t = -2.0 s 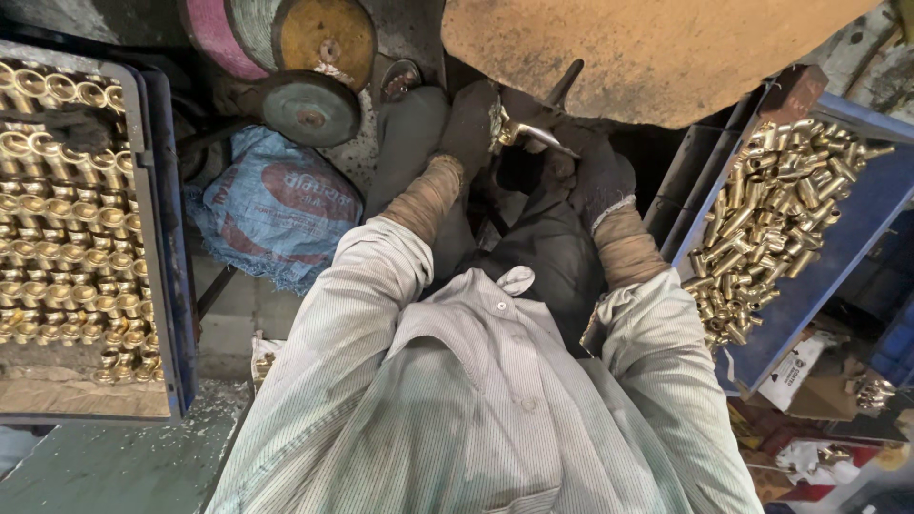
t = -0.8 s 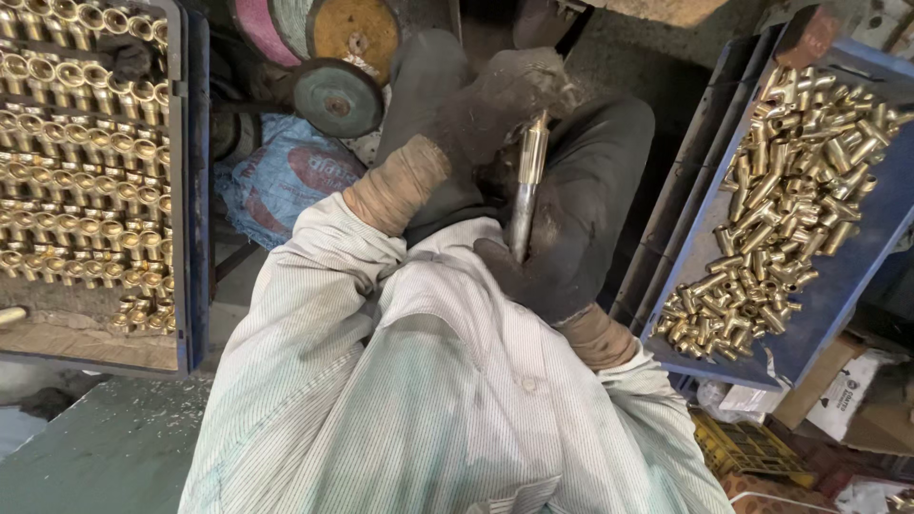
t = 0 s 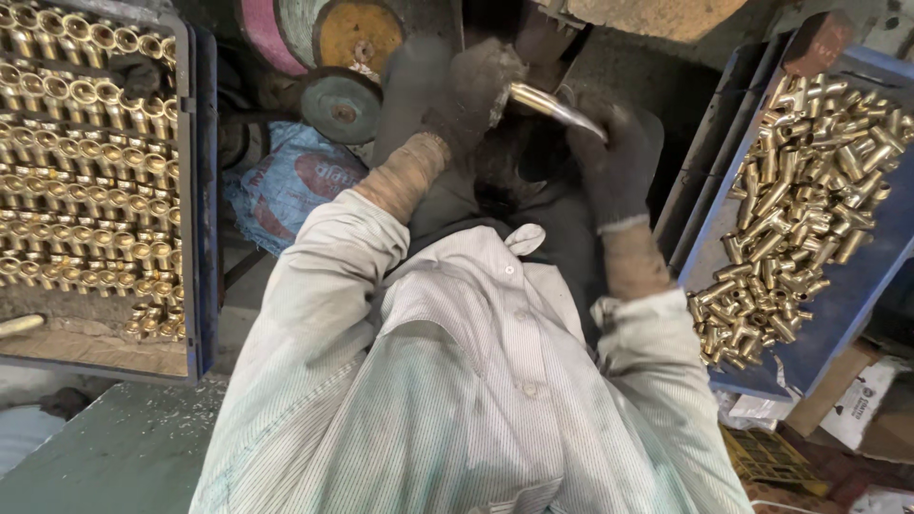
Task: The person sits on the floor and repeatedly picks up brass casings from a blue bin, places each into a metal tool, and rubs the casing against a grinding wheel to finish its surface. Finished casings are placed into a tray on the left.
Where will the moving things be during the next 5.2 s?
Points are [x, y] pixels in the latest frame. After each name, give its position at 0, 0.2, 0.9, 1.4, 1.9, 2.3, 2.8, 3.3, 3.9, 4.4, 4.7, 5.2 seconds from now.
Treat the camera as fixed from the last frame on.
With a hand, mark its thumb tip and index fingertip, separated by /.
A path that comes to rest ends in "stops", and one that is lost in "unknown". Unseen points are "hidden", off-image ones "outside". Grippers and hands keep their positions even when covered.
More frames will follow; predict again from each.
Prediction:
brass tee fitting: [530, 97] [520, 85] [496, 93] [505, 102] [510, 106] [499, 99] [519, 90] [431, 175] [99, 264] [113, 309] [113, 309] hidden
steel holding rod: [578, 121] [567, 99] [529, 98] [533, 103] [537, 108] [531, 105] [547, 91] [466, 182] [421, 205] [410, 222] [417, 222] [409, 222]
dirty rag: [503, 83] [493, 78] [480, 92] [489, 97] [501, 93] [493, 87] [495, 63] [398, 161] [112, 279] hidden hidden hidden
left hand: [514, 71]/[521, 68] [496, 66]/[508, 56] [475, 86]/[476, 74] [479, 70]/[481, 55] [495, 62]/[496, 55] [479, 67]/[475, 69] [494, 66]/[499, 59] [405, 153]/[408, 140] [77, 283]/[70, 271] [101, 313]/[91, 320] [102, 310]/[106, 317] [86, 317]/[82, 325]
right hand: [575, 132]/[592, 112] [568, 104]/[592, 83] [548, 99]/[549, 90] [554, 93]/[552, 89] [557, 82]/[550, 84] [555, 96]/[545, 89] [561, 66]/[547, 75] [480, 188]/[465, 174] [441, 211]/[427, 206] [427, 223]/[427, 221] [438, 227]/[437, 230] [429, 226]/[426, 226]

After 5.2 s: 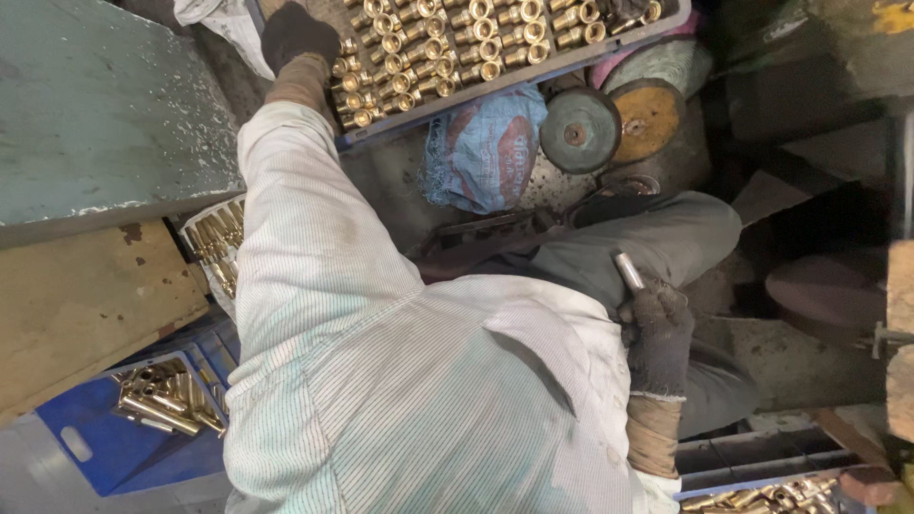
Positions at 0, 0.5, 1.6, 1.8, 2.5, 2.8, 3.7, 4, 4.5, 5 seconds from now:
steel holding rod: [628, 273] [787, 351] outside outside [686, 477] [683, 475] hidden hidden hidden [786, 442]
brass tee fitting: hidden hidden hidden hidden hidden hidden [701, 498] [701, 498] outside [810, 425]
dirty rag: hidden [514, 85] [719, 178] [719, 171] [707, 158] [701, 157] [723, 149] [729, 153] [764, 200] [839, 420]
left hand: [314, 25]/[302, 24] [516, 45]/[520, 20] [725, 209]/[732, 184] [726, 202]/[731, 177] [719, 178]/[721, 155] [713, 175]/[714, 154] [720, 174]/[723, 155] [724, 174]/[727, 156] [770, 226]/[774, 207] [838, 429]/[857, 429]
right hand: [642, 294]/[632, 288] [685, 340]/[696, 359] outside outside [677, 476]/[678, 475] [677, 485]/[679, 482] [685, 505]/[677, 496] [686, 497]/[690, 494] outside [771, 414]/[766, 416]

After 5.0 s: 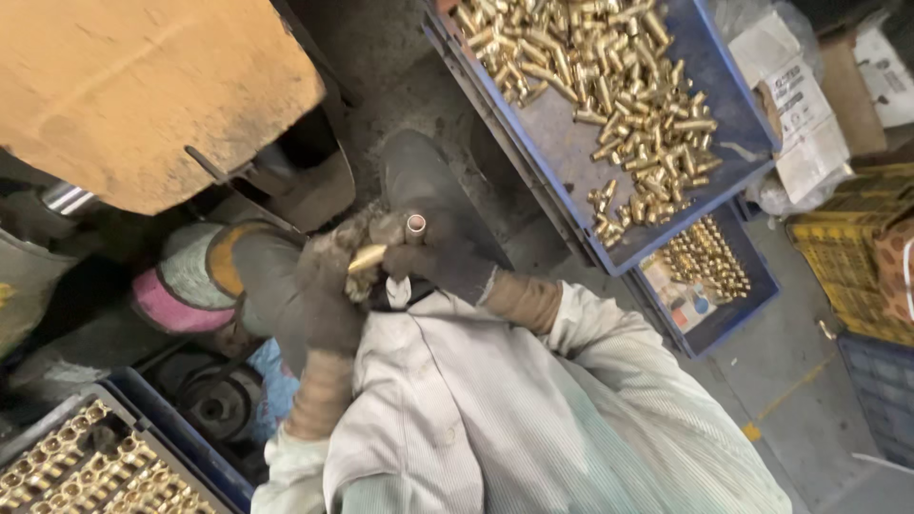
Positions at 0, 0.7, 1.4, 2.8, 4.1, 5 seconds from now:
steel holding rod: [416, 228] [383, 230] [386, 255] [418, 233] [384, 253] [359, 234]
brass tee fitting: [367, 258] [334, 255] [343, 260] [355, 232] [352, 273] [316, 258]
dirty rag: [343, 254] [309, 266] [308, 263] [334, 248] [358, 300] [295, 279]
left hand: [352, 251]/[350, 229] [300, 259]/[307, 231] [325, 264]/[328, 240] [314, 225]/[327, 217] [335, 261]/[356, 272] [282, 264]/[290, 256]
right hand: [389, 259]/[393, 262] [381, 242]/[378, 219] [383, 269]/[370, 254] [418, 247]/[415, 229] [355, 285]/[332, 227] [428, 3]/outside

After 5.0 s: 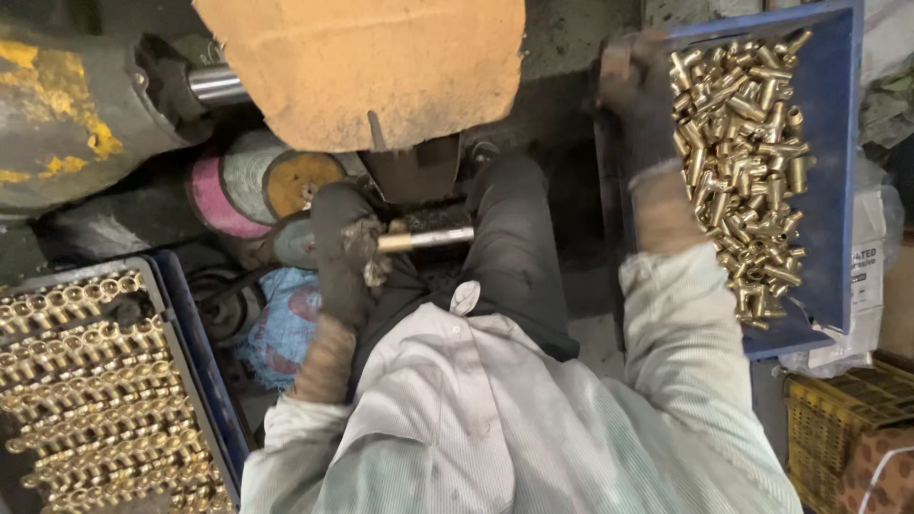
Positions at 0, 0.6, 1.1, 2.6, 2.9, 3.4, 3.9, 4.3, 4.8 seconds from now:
steel holding rod: [443, 236] [453, 181] [460, 169] [441, 231] [445, 237] [449, 233] [429, 187] [444, 187] [432, 183]
brass tee fitting: [396, 240] [410, 189] [410, 183] [393, 236] [394, 241] [408, 246] [402, 201] [414, 200] [407, 195]
dirty rag: [367, 250] [390, 206] [403, 204] [365, 246] [363, 252] [367, 219] [371, 185] hidden hidden
red-brown polishing compound bar: [623, 60] [439, 212] [425, 206] [650, 26] [630, 63] stops
left hand: [364, 233]/[370, 226] [386, 188]/[391, 187] [396, 193]/[396, 174] [376, 269]/[373, 235] [375, 266]/[371, 236] [368, 234]/[371, 212] [370, 187]/[368, 176] [395, 201]/[394, 197] [382, 189]/[378, 168]
right hand: [608, 61]/[610, 54] [453, 223]/[439, 196] [426, 207]/[416, 198] [617, 51]/[672, 12] [632, 75]/[679, 50] [467, 231]/[451, 219] [454, 170]/[444, 174] [451, 198]/[449, 190] [441, 203]/[437, 174]

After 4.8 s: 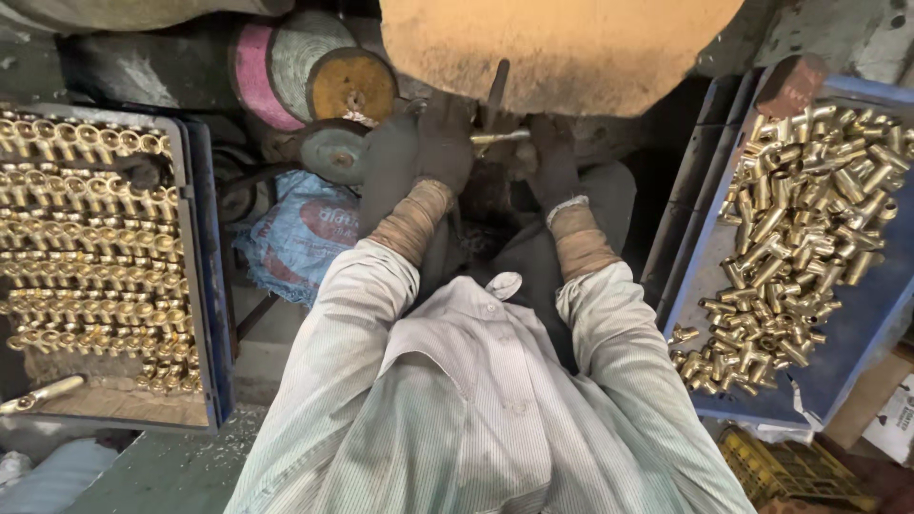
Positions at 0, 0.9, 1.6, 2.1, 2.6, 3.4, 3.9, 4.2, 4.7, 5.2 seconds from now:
steel holding rod: [516, 136] [506, 143] hidden hidden [517, 270] [524, 170] [537, 166] [538, 165] hidden hidden
brass tee fitting: [486, 138] [475, 149] [468, 145] [478, 140] [485, 239] [507, 154] [510, 152] [515, 156] [515, 159] [503, 157]
dirty rag: hidden hidden hidden hidden [476, 172] [483, 153] [494, 162] stops
left hand: [462, 123]/[465, 98] [455, 141]/[460, 118] [449, 141]/[450, 122] [469, 133]/[460, 108] [489, 174]/[496, 160] [483, 120]/[484, 148] [487, 127]/[496, 145] [487, 128]/[492, 142] [486, 128]/[498, 134] [496, 154]/[494, 131]
right hand: [516, 160]/[526, 128] [519, 159]/[518, 133] [514, 160]/[510, 161] [515, 141]/[516, 123] [512, 296]/[516, 300] [538, 187]/[541, 181] [538, 178]/[538, 159] [536, 182]/[533, 159] [548, 187]/[524, 176] [575, 200]/[533, 169]

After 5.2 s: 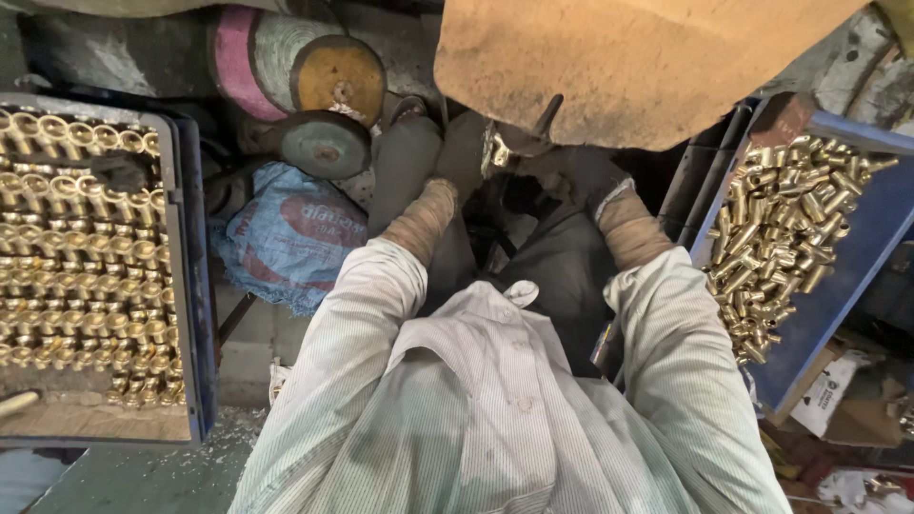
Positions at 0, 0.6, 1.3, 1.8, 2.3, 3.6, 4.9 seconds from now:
steel holding rod: hidden [542, 172] [528, 160] [533, 160] [534, 163] [514, 159] [533, 215]
brass tee fitting: [498, 151] [504, 152] [504, 144] [500, 146] [508, 163] [493, 143] [496, 201]
dirty rag: [487, 151] [474, 125] [485, 157] [489, 157] [488, 162] [481, 155] [465, 180]
left hand: [490, 147]/[490, 124] [477, 121]/[480, 121] [487, 139]/[485, 109] [481, 123]/[489, 138] [490, 149]/[494, 132] [471, 118]/[478, 114] [476, 183]/[477, 174]
right hand: [569, 198]/[528, 164] [535, 186]/[541, 177] [539, 168]/[533, 155] [536, 171]/[522, 153] [542, 185]/[532, 165] [531, 170]/[528, 158] [564, 218]/[542, 189]

